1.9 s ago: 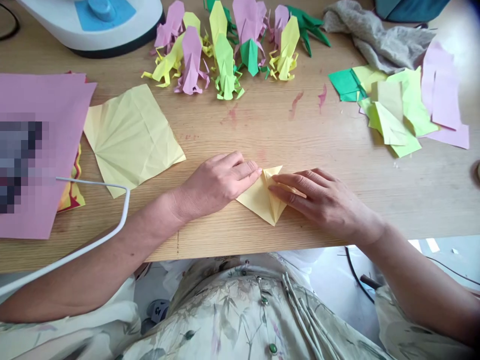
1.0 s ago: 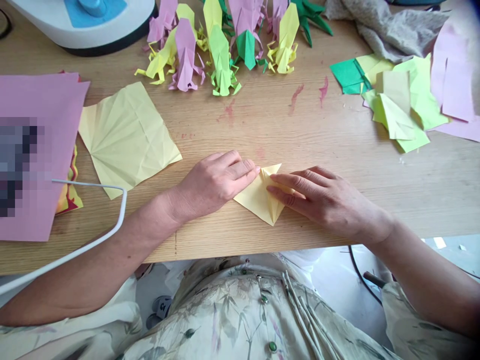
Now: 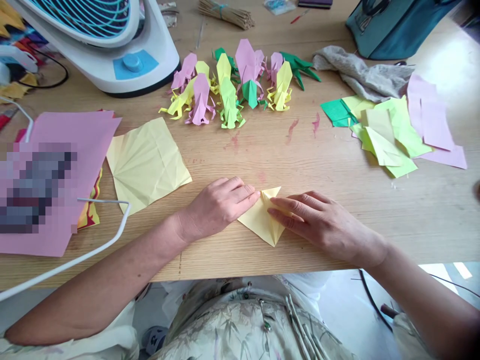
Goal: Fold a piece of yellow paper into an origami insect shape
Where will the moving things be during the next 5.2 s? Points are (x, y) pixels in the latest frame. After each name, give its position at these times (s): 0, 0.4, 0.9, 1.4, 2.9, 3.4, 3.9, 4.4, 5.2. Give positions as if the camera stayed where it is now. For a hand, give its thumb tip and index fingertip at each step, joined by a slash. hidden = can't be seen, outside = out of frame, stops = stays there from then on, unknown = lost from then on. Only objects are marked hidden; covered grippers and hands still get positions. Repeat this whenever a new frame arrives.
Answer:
right hand: (294, 227)/(272, 216) (293, 226)/(269, 217) (293, 226)/(267, 216) (293, 229)/(268, 216) (295, 240)/(271, 228) (291, 243)/(269, 236) (289, 242)/(271, 239) (291, 246)/(270, 240) (290, 247)/(269, 241)

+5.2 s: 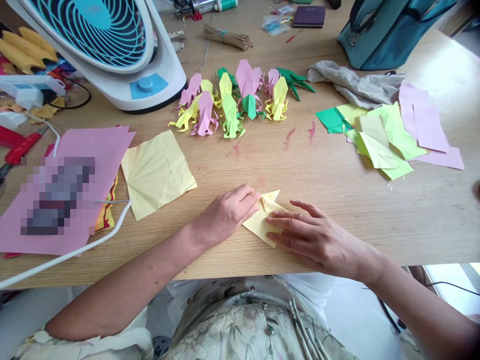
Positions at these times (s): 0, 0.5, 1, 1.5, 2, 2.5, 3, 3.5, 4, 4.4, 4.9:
left hand: (258, 206)/(264, 200) (255, 205)/(266, 199) (256, 205)/(265, 199) (256, 205)/(265, 201) (252, 206)/(266, 198) (253, 209)/(266, 201) (263, 214)/(270, 202) (261, 221)/(274, 206) (262, 227)/(276, 207) (262, 233)/(278, 214) (261, 235)/(284, 218)
right hand: (290, 247)/(270, 242) (289, 248)/(271, 241) (290, 247)/(272, 241) (291, 248)/(274, 242) (291, 247)/(273, 242) (290, 247)/(273, 241) (292, 246)/(273, 243) (292, 246)/(271, 242) (301, 251)/(277, 241) (299, 252)/(277, 238) (297, 253)/(276, 243)

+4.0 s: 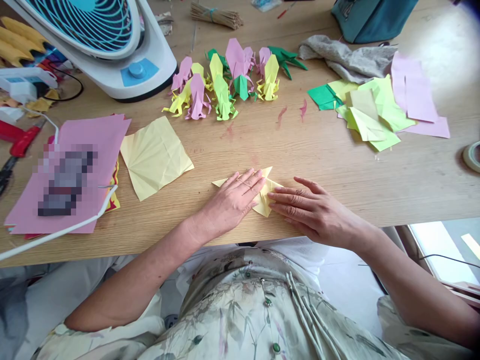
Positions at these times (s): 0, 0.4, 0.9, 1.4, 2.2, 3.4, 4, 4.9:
left hand: (256, 201)/(268, 182) (256, 207)/(271, 189) (255, 209)/(276, 192) (258, 223)/(278, 197) (259, 238)/(280, 201) (250, 213)/(275, 180) (249, 214)/(273, 181) (251, 216)/(272, 188)
right hand: (291, 219)/(268, 210) (289, 220)/(269, 208) (287, 221)/(268, 213) (300, 216)/(282, 208) (290, 205)/(268, 190) (286, 216)/(265, 209) (285, 224)/(265, 210) (274, 200)/(267, 180)

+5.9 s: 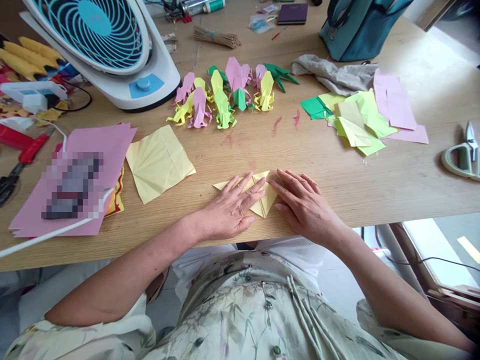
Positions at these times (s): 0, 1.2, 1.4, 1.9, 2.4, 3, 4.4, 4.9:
partly folded yellow origami paper: (259, 195) (257, 193) (255, 193) (258, 193) (257, 194) (258, 194) (256, 185) (260, 185)
left hand: (250, 216)/(270, 192) (248, 216)/(264, 196) (247, 216)/(262, 197) (246, 215)/(266, 195) (246, 215)/(265, 196) (246, 215)/(266, 195) (248, 225)/(259, 206) (246, 198)/(255, 189)
right hand: (278, 205)/(271, 184) (273, 205)/(265, 186) (268, 202)/(260, 183) (276, 203)/(270, 185) (273, 204)/(266, 184) (277, 214)/(270, 188) (278, 205)/(266, 186) (279, 195)/(267, 184)

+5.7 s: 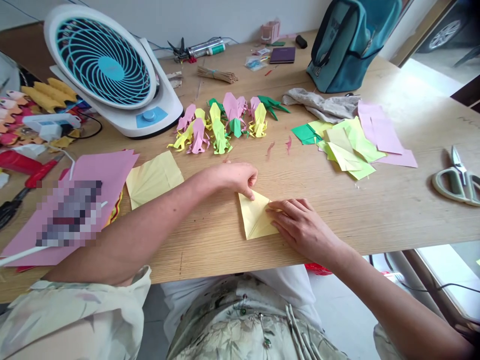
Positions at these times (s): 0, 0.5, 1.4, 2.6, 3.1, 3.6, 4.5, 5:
left hand: (252, 198)/(249, 189) (266, 205)/(258, 195) (251, 183)/(242, 184) (258, 198)/(251, 167) (262, 196)/(265, 196) (265, 206)/(271, 207) (255, 211)/(262, 210) (252, 212)/(263, 212)
right hand: (275, 221)/(266, 216) (277, 221)/(265, 215) (276, 220)/(267, 214) (273, 220)/(266, 209) (274, 220)/(266, 211) (275, 220)/(267, 212) (278, 218)/(267, 204) (279, 220)/(270, 205)

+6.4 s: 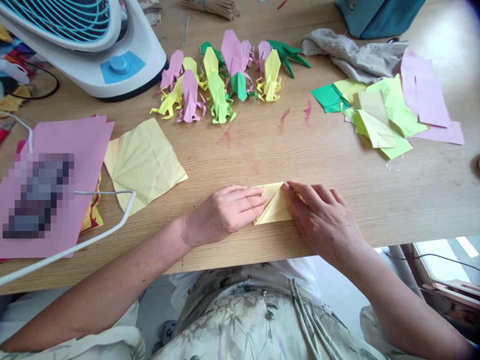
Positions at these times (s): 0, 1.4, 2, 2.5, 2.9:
partly folded yellow origami paper: (272, 204) (273, 205) (272, 206) (270, 214) (269, 214)
left hand: (257, 212)/(266, 212) (258, 225)/(272, 218) (262, 228)/(281, 192) (254, 211)/(272, 201) (249, 211)/(272, 201)
right hand: (294, 206)/(285, 187) (292, 197)/(279, 184) (282, 218)/(273, 205) (286, 223)/(271, 212) (285, 223)/(273, 210)

